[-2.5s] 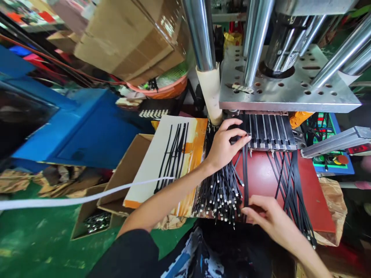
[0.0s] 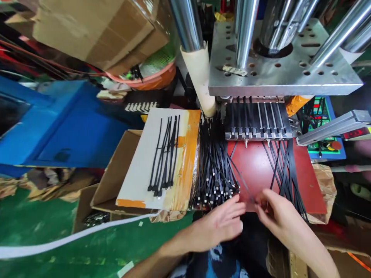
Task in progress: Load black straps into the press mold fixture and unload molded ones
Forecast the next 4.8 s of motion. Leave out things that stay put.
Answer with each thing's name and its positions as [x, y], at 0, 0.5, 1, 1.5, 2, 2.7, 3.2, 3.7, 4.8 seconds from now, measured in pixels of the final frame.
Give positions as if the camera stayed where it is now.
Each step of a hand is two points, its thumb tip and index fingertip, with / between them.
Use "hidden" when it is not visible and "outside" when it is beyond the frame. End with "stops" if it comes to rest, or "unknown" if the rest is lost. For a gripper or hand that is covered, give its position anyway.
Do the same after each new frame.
pair of black straps: [250, 197] [256, 189] [272, 193] [272, 198] [262, 188] [268, 118] [266, 117] stops
left hand: [240, 227]/[244, 196] [259, 191]/[263, 195] [271, 218]/[274, 225] [278, 189]/[279, 191] [278, 168]/[271, 171] [259, 137]/[268, 125] [258, 143]/[263, 131] [271, 140]/[268, 119] [253, 215]/[256, 199]
right hand: [254, 201]/[256, 206] [260, 233]/[268, 245] [269, 194]/[263, 199] [268, 199]/[267, 195] [254, 187]/[261, 199] [261, 112]/[265, 120] [263, 112]/[265, 116] [279, 122]/[267, 112] [259, 215]/[261, 223]

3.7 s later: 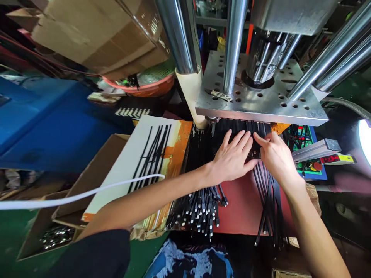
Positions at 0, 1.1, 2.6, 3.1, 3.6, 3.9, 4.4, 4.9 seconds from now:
pair of black straps: [252, 137] [246, 142] stops
pair of black straps: hidden [235, 239] [251, 227] [250, 185] [268, 141] [269, 140] [269, 140] [266, 137]
left hand: [256, 160]/[254, 139] [231, 241]/[237, 221] [258, 211]/[259, 214] [253, 138]/[250, 144] [257, 154]/[265, 144] [260, 156]/[262, 151] [263, 166]/[266, 151] [267, 154]/[265, 136]
right hand: [264, 142]/[254, 131] [239, 240]/[241, 249] [246, 221]/[242, 228] [246, 214]/[253, 227] [261, 134]/[265, 142] [262, 134]/[262, 133] [261, 133]/[261, 129] [276, 146]/[266, 135]

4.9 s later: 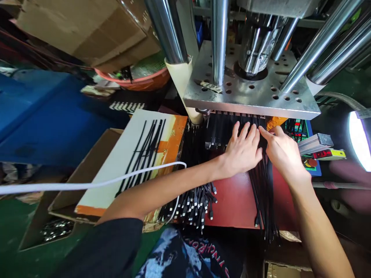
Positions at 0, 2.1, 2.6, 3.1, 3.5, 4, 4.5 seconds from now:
pair of black straps: [259, 133] [257, 141] stops

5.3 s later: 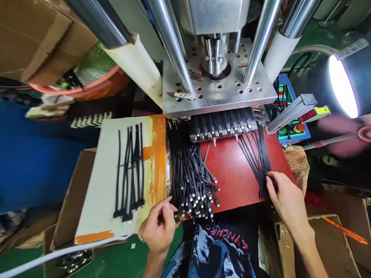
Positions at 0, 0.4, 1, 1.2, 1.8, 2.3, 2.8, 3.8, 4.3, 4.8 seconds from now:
bunch of loose black straps: [259, 162] [258, 157] [261, 158] [261, 158] [265, 167] [254, 165] [256, 171] stops
right hand: [266, 180]/[266, 176] [259, 180]/[262, 179] [260, 177]/[263, 178] [261, 175]/[265, 172] [266, 175]/[272, 181] [249, 167]/[252, 174] [277, 220]/[279, 225] [280, 197]/[281, 195] [281, 196]/[279, 190] [272, 179]/[271, 175]

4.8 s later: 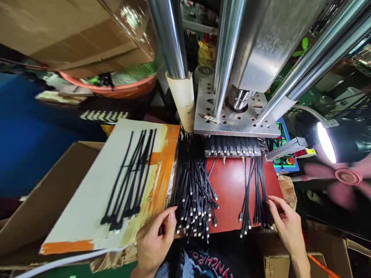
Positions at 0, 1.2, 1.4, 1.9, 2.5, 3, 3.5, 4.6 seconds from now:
bunch of molded black straps: hidden [228, 139] [244, 146] [238, 215] [234, 243] [166, 179] [137, 170] [137, 170]
left hand: [173, 213]/[175, 209] [171, 220]/[178, 213] [178, 204]/[177, 181] [251, 252]/[253, 267] outside [120, 241]/[135, 213] [137, 233]/[138, 208] [247, 215]/[252, 223]
right hand: [269, 204]/[267, 200] [239, 134]/[238, 133] [274, 168]/[272, 164] [268, 198]/[265, 199] [269, 250]/[250, 235] [137, 177]/[147, 175] [215, 207]/[220, 204] [242, 262]/[246, 266]

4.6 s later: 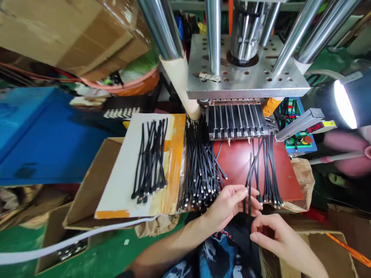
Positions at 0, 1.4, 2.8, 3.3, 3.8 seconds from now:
pair of black straps: [250, 193] [250, 200] [232, 185] [222, 166] [216, 125]
left hand: [251, 190]/[258, 198] [246, 214]/[249, 228] [240, 172]/[241, 173] [226, 141]/[227, 143] [207, 113]/[209, 106]
right hand: [249, 230]/[253, 235] [253, 189]/[248, 189] [235, 177]/[235, 186] [220, 182]/[228, 192] [211, 113]/[219, 121]

